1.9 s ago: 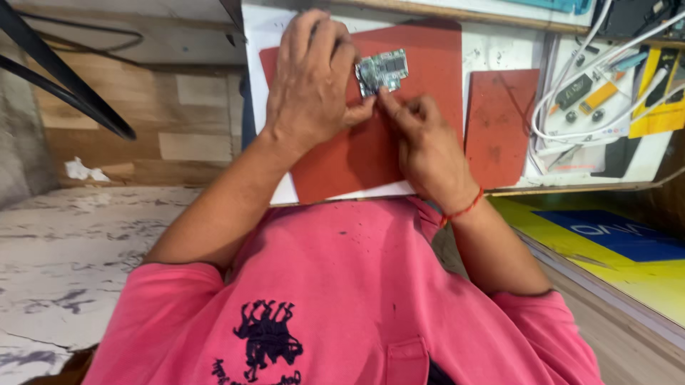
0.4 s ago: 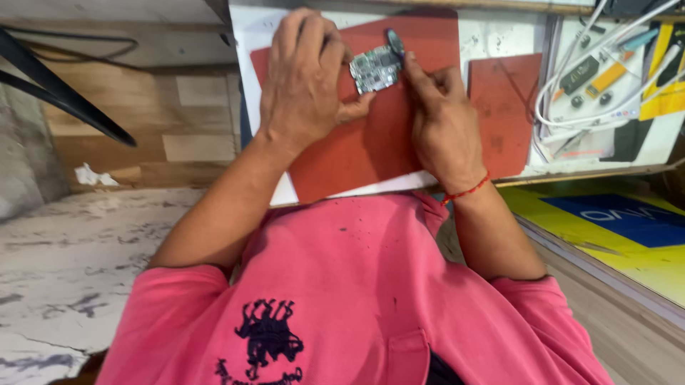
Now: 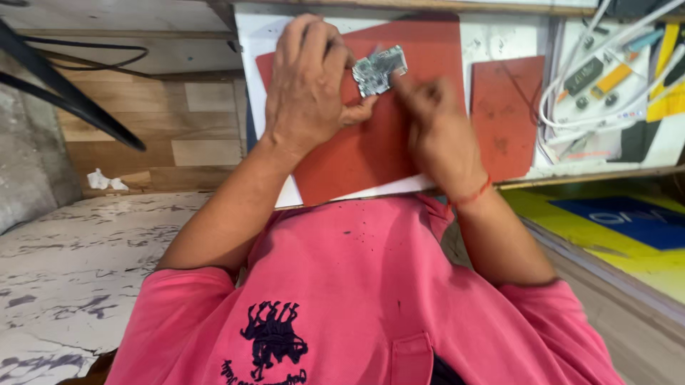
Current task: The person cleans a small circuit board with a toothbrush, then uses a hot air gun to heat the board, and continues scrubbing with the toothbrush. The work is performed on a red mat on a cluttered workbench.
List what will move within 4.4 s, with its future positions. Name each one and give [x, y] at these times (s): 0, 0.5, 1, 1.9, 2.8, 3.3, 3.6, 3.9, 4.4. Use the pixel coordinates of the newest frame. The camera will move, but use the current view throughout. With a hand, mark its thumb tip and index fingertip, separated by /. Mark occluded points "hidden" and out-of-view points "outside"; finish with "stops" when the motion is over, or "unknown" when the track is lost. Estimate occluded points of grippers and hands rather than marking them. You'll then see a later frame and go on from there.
purple toothbrush: [392, 74] [404, 66] [399, 67] [392, 70] [410, 58] [386, 70] [370, 82] [397, 73] [393, 90]
right hand: [419, 114]/[393, 76] [420, 114]/[405, 71] [419, 113]/[397, 73] [416, 114]/[393, 73] [424, 101]/[408, 61] [411, 112]/[389, 72] [408, 114]/[380, 76] [424, 118]/[400, 70] [417, 124]/[393, 84]

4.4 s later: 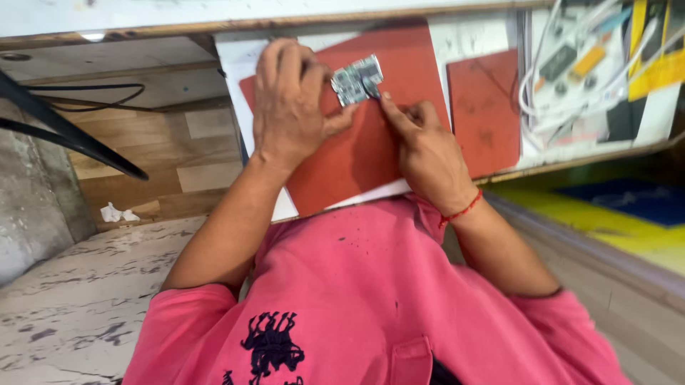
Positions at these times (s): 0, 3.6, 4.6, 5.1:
purple toothbrush: [379, 97] [342, 84] [376, 66] [375, 69]
left hand: [351, 108]/[324, 76] [354, 38]/[346, 29] [343, 107]/[326, 77] [348, 105]/[320, 76]
right hand: [406, 127]/[378, 92] [373, 123]/[348, 86] [400, 116]/[371, 82] [398, 121]/[368, 93]

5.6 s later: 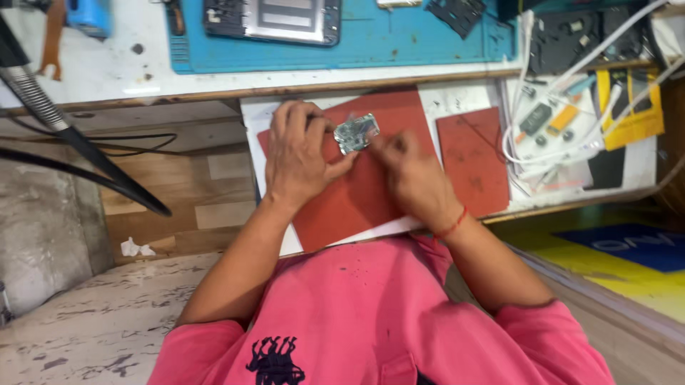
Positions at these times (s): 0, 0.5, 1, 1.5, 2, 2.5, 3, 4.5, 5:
purple toothbrush: [368, 137] [368, 138] [363, 141] [369, 132] [386, 127] [379, 134] [386, 137] [364, 151] [369, 147]
right hand: [392, 168]/[366, 140] [394, 163]/[369, 136] [395, 162]/[369, 135] [401, 157]/[376, 127] [408, 162]/[383, 135] [402, 178]/[377, 145] [409, 182]/[385, 146] [398, 176]/[369, 145] [397, 173]/[370, 142]

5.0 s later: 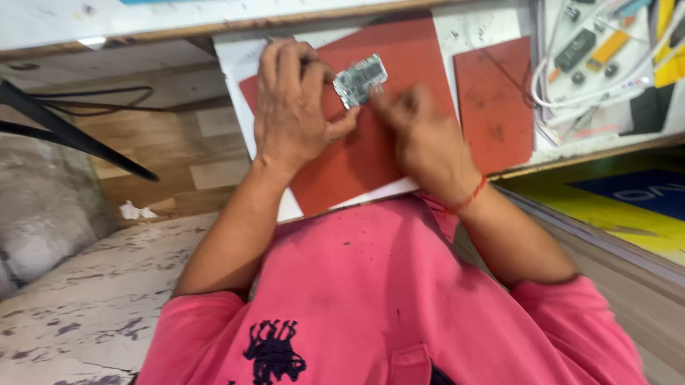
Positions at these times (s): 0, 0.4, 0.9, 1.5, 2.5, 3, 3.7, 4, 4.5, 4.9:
purple toothbrush: [372, 94] [392, 77] [389, 76] [362, 98] [367, 95] [378, 72] [373, 86] [379, 73] [379, 78] [384, 65]
right hand: [404, 123]/[374, 88] [415, 127]/[386, 90] [411, 130]/[380, 94] [408, 123]/[375, 90] [407, 115]/[379, 86] [403, 102]/[377, 68] [408, 110]/[380, 76] [405, 117]/[374, 87] [404, 113]/[378, 79] [405, 112]/[379, 81]

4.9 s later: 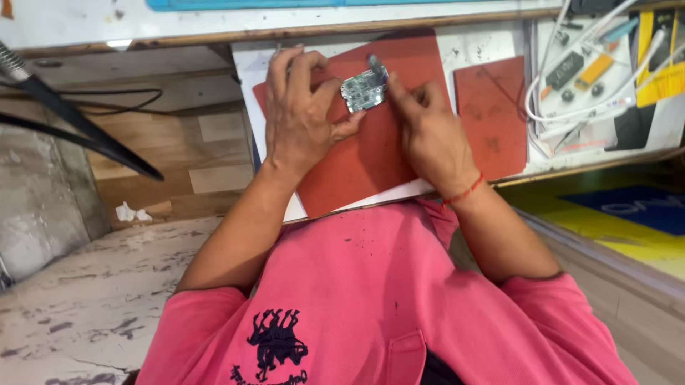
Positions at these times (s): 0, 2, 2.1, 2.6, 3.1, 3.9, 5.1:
purple toothbrush: [385, 78] hidden hidden [393, 74] [391, 77] [368, 105] [387, 75]

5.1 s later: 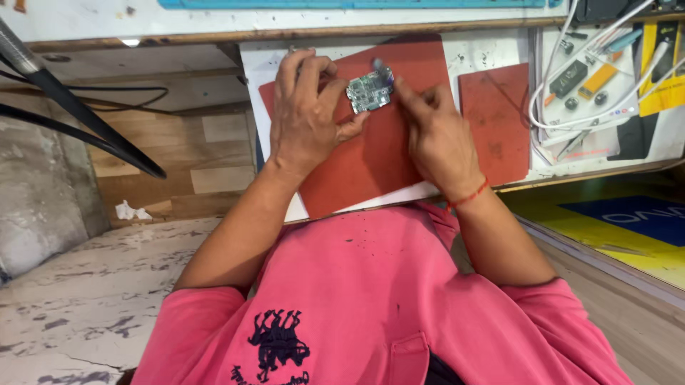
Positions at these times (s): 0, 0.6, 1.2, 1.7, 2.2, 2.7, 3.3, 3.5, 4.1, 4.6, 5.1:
purple toothbrush: [392, 79] [364, 113] [367, 110] [377, 103] [387, 96] [398, 83] [370, 112] [376, 116] [391, 102] stops
right hand: [411, 127]/[386, 96] [399, 140]/[370, 104] [411, 135]/[382, 105] [409, 127]/[384, 98] [409, 127]/[383, 98] [417, 130]/[391, 95] [412, 143]/[382, 109] [420, 142]/[389, 107] [414, 132]/[397, 99] [420, 146]/[400, 110] [419, 146]/[394, 106]

